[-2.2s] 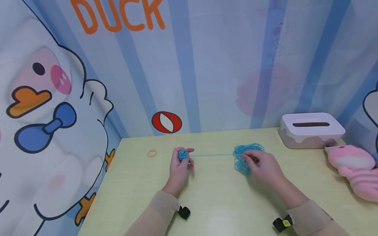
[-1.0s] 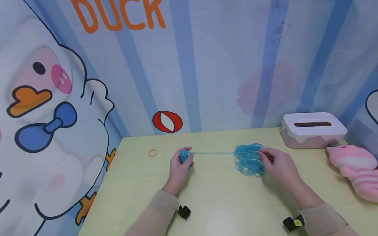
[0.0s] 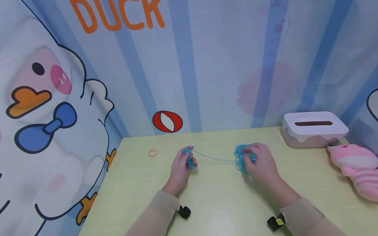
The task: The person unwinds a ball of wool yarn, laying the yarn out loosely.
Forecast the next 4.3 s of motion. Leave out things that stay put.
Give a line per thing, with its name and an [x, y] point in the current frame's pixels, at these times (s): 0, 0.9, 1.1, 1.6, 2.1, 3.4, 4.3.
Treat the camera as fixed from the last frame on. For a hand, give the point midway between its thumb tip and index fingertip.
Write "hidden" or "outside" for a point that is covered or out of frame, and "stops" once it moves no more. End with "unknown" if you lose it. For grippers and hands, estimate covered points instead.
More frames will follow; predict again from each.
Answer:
right hand: [239, 150] [209, 154] [217, 153] [228, 157] [246, 151] [224, 153] [218, 157]

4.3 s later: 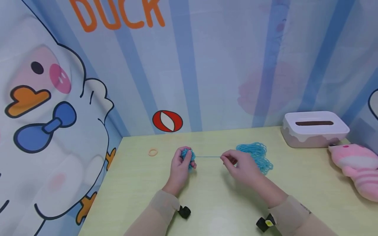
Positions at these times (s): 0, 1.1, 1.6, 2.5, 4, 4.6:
right hand: [218, 156] [262, 150] [262, 156] [201, 158] [238, 154] [251, 150]

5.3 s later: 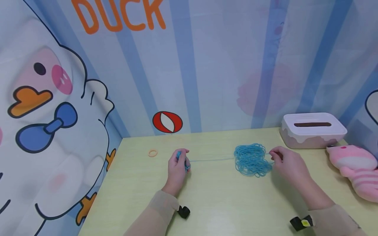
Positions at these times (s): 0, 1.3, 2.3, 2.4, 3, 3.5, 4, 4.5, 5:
loose blue yarn pile: [252, 160] [246, 148] stops
right hand: [263, 151] [240, 156] [209, 156] [214, 156] [242, 151] [256, 153] [230, 155] [198, 167] [198, 166]

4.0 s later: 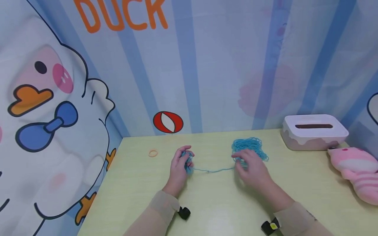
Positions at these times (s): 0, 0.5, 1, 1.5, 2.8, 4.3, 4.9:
right hand: [231, 156] [199, 168] [199, 166] [216, 157] [256, 157] [223, 152] [249, 149]

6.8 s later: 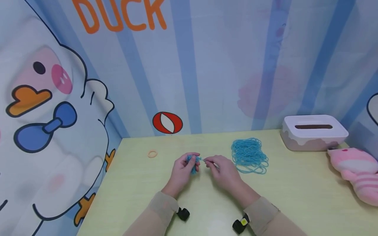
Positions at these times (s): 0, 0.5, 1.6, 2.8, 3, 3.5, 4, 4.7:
left hand: [197, 153] [192, 150] [195, 155] [194, 163] [199, 163] [198, 153] [193, 158] [194, 155]
right hand: [204, 158] [220, 154] [242, 153] [244, 153] [245, 152] [246, 152] [254, 150] [253, 155]

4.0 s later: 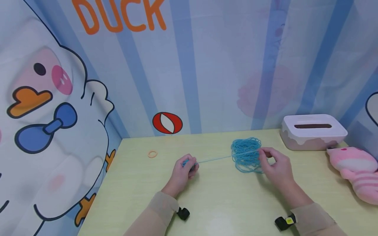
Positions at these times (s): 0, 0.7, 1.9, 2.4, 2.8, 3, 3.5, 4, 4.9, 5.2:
left hand: [193, 158] [194, 154] [195, 155] [193, 155] [191, 151] [191, 151] [196, 152] [198, 154] [193, 151] [193, 153]
right hand: [254, 150] [253, 154] [221, 156] [239, 153] [251, 153] [257, 154] [250, 153] [202, 157] [234, 152] [246, 150]

